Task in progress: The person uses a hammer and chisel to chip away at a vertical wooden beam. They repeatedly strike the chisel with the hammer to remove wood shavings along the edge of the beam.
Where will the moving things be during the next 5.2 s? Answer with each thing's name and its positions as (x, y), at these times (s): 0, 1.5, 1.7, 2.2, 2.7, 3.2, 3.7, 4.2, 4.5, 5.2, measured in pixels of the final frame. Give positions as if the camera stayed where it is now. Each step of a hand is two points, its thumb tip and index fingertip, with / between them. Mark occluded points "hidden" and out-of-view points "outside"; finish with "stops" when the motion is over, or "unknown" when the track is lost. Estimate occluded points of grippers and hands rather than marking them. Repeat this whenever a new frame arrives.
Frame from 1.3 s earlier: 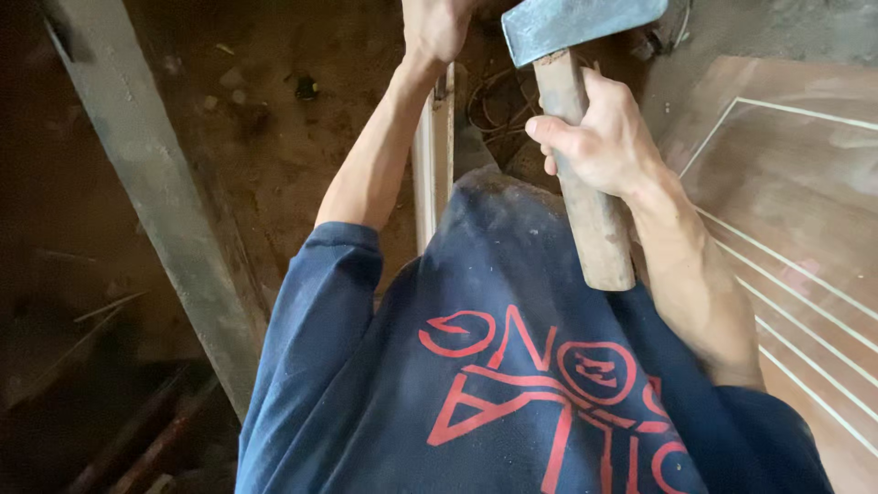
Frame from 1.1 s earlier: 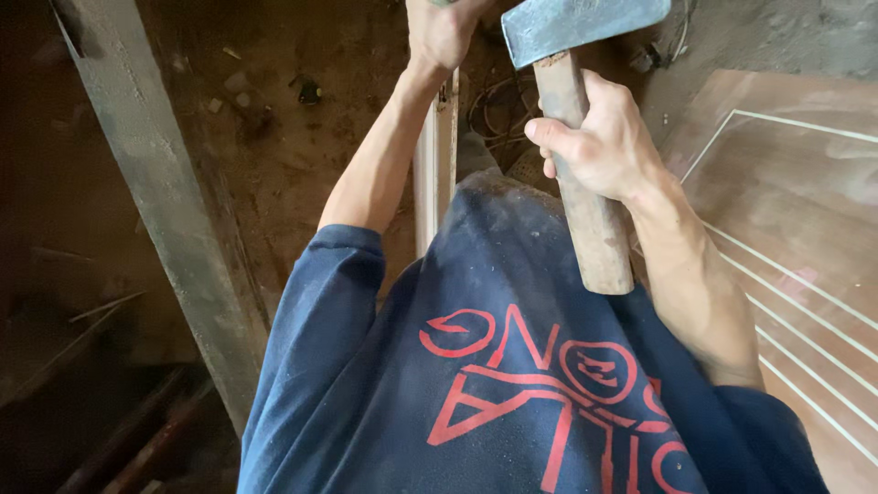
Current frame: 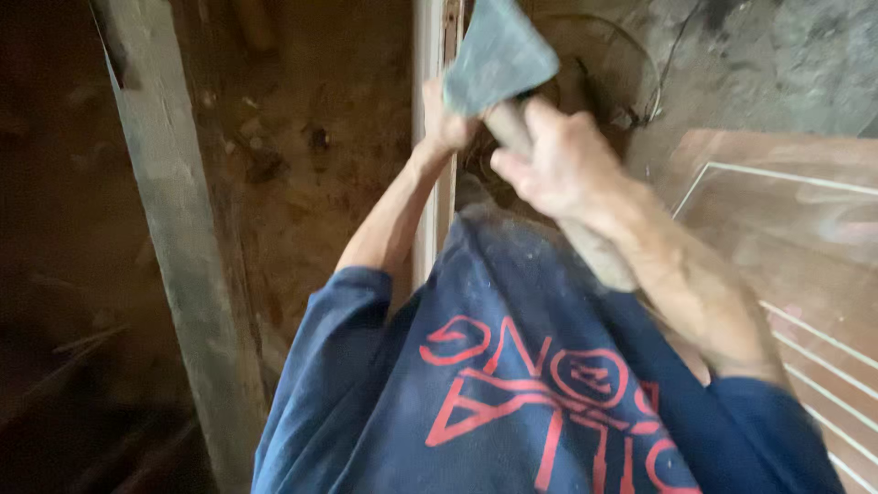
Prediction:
steel hatchet with wooden handle: (510, 121) (583, 134) (591, 132) (569, 137) (523, 136) (517, 129) (507, 130) (500, 141) (537, 115) (551, 123)
chisel with frayed wooden handle and green ring: hidden (442, 62) (450, 76) (460, 77) (464, 105) (456, 102) (447, 107) (442, 107) (477, 107) (463, 55)
left hand: (496, 86)/(488, 83) (477, 53)/(474, 64) (486, 79)/(468, 83) (493, 83)/(477, 80) (502, 104)/(485, 93) (492, 106)/(481, 87) (480, 104)/(467, 90) (477, 99)/(469, 88) (504, 109)/(492, 86) (496, 58)/(487, 42)
right hand: (505, 158)/(532, 141) (551, 160)/(565, 144) (556, 158)/(571, 140) (534, 164)/(546, 138) (506, 158)/(532, 130) (498, 156)/(525, 129) (498, 159)/(518, 119) (492, 164)/(508, 117) (517, 144)/(527, 104) (520, 152)/(537, 130)

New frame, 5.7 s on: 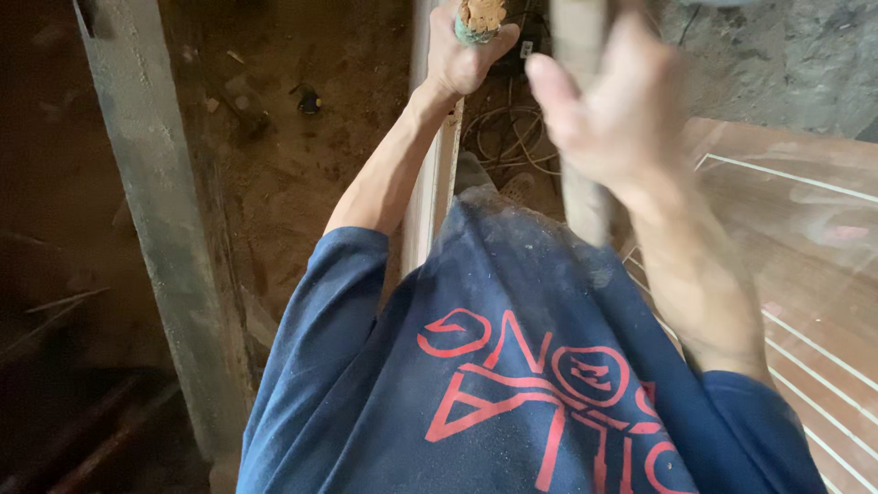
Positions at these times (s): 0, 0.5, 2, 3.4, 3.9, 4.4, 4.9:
steel hatchet with wooden handle: (579, 41) (583, 78) hidden (541, 74) (564, 114) (559, 121) (548, 100)
chisel with frayed wooden handle and green ring: (477, 21) (479, 19) (473, 12) (451, 11) (433, 50) (456, 32) (474, 64)
left hand: (513, 30)/(502, 19) (512, 30)/(502, 13) (504, 25)/(490, 23) (474, 9)/(477, 8) (486, 16)/(480, 35) (497, 26)/(493, 25) (508, 68)/(492, 56)
right hand: (541, 60)/(584, 22) (574, 24)/outside unknown

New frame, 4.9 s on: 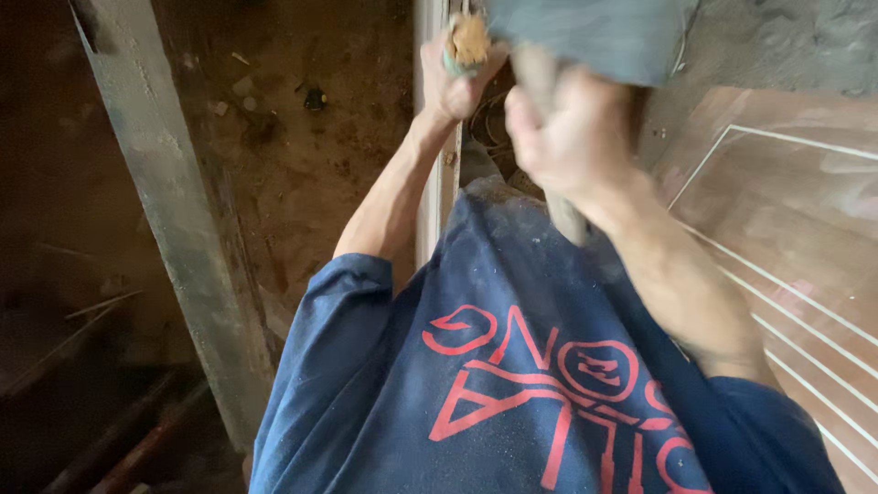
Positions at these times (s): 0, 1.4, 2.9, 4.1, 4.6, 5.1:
steel hatchet with wooden handle: (538, 80) (571, 97) (558, 77) (553, 47) (594, 92) (598, 80)
chisel with frayed wooden handle and green ring: (465, 48) (451, 27) (462, 68) (462, 17) (474, 13) (477, 15)
left hand: (501, 49)/(484, 37) (492, 31)/(479, 31) (492, 42)/(478, 43) (502, 29)/(495, 22) (512, 29)/(504, 15) (514, 28)/(503, 12)
right hand: (515, 106)/(545, 68) (542, 130)/(569, 101) (536, 110)/(558, 82) (517, 78)/(557, 26) (559, 30)/(601, 2) (568, 19)/outside

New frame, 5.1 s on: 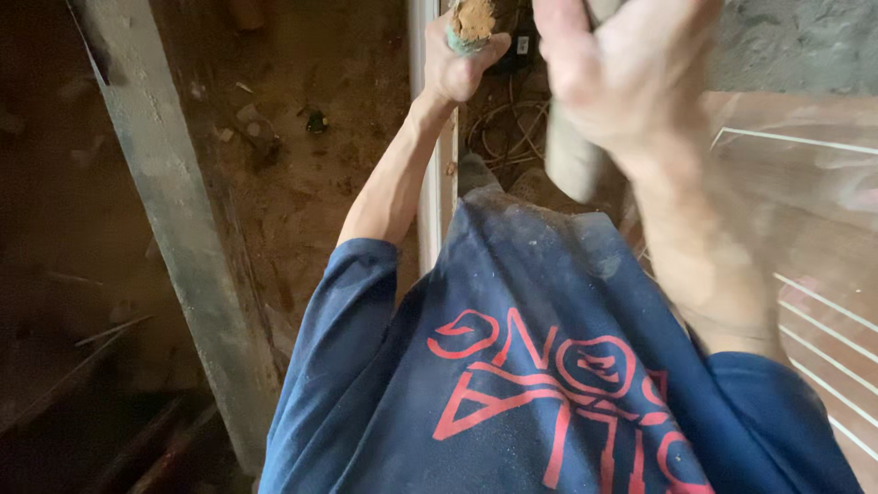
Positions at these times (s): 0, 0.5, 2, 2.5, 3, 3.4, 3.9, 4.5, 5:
steel hatchet with wooden handle: (583, 82) (590, 86) (518, 52) (539, 80) (555, 107) (560, 99) (565, 49) (543, 84) (573, 121)
chisel with frayed wooden handle and green ring: (469, 29) (469, 28) (450, 33) (439, 85) (443, 50) (447, 18) (446, 55) (451, 72) (444, 107)
left hand: (505, 39)/(494, 25) (503, 39)/(490, 31) (490, 32)/(472, 5) (486, 6)/(474, 13) unknown
right hand: (551, 26)/outside outside (507, 86)/(525, 61) (519, 107)/(533, 78) (532, 140)/(548, 115) (529, 131)/(554, 74) (524, 89)/(560, 59) (525, 119)/(541, 92) (549, 151)/(568, 129)

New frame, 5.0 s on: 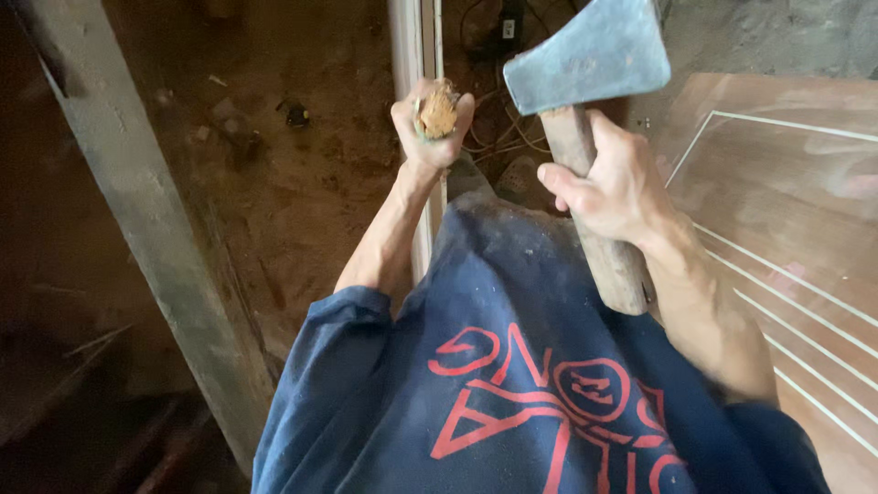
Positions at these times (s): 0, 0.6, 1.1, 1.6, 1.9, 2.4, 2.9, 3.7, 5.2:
steel hatchet with wooden handle: (569, 137) (565, 139) (578, 152) (500, 146) (595, 67) (611, 68) (615, 49) (507, 77) (540, 121)
chisel with frayed wooden handle and green ring: (435, 115) (450, 28) (446, 39) (435, 96) (439, 54) (433, 39) (442, 23) (435, 44) hidden
left hand: (469, 103)/(452, 110) (491, 31)/(475, 18) (483, 38)/(465, 35) (477, 89)/(465, 69) (476, 45)/(446, 43) (476, 35)/(450, 32) (479, 24)/(459, 16) (479, 39)/(458, 1) unknown
right hand: (545, 168)/(563, 144) (540, 170)/(549, 137) (544, 182)/(555, 124) (493, 161)/(503, 126) (528, 108)/(565, 91) (527, 99)/(556, 58) (540, 46)/(556, 59) (489, 91)/(509, 76) (521, 151)/(529, 142)

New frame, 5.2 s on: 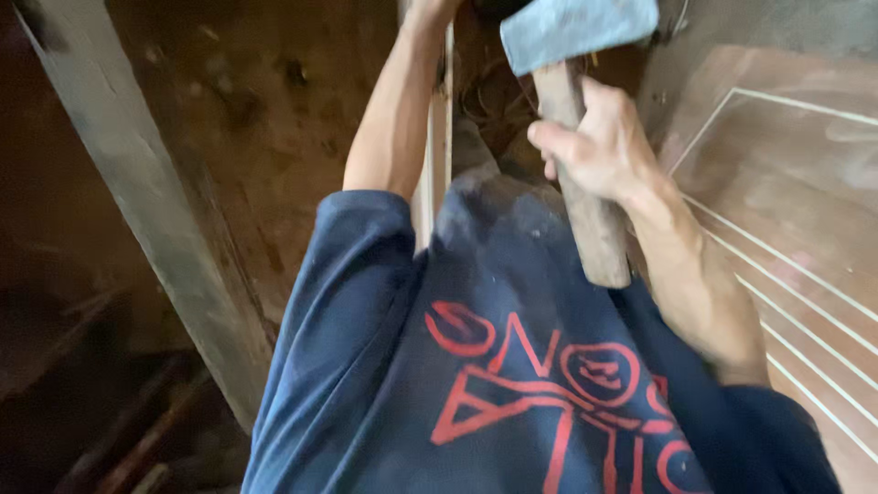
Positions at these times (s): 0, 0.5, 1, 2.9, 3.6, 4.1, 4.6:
steel hatchet with wooden handle: (560, 96) (569, 110) (558, 98) (582, 102) (598, 123) (653, 36) (710, 10)
chisel with frayed wooden handle and green ring: hidden hidden hidden hidden (460, 46) (464, 0) outside
right hand: (536, 128)/(546, 118) (544, 138)/(557, 130) (529, 133)/(541, 122) (551, 132)/(565, 118) (548, 141)/(573, 103) (581, 77)/(604, 52) (590, 43)/(615, 14)

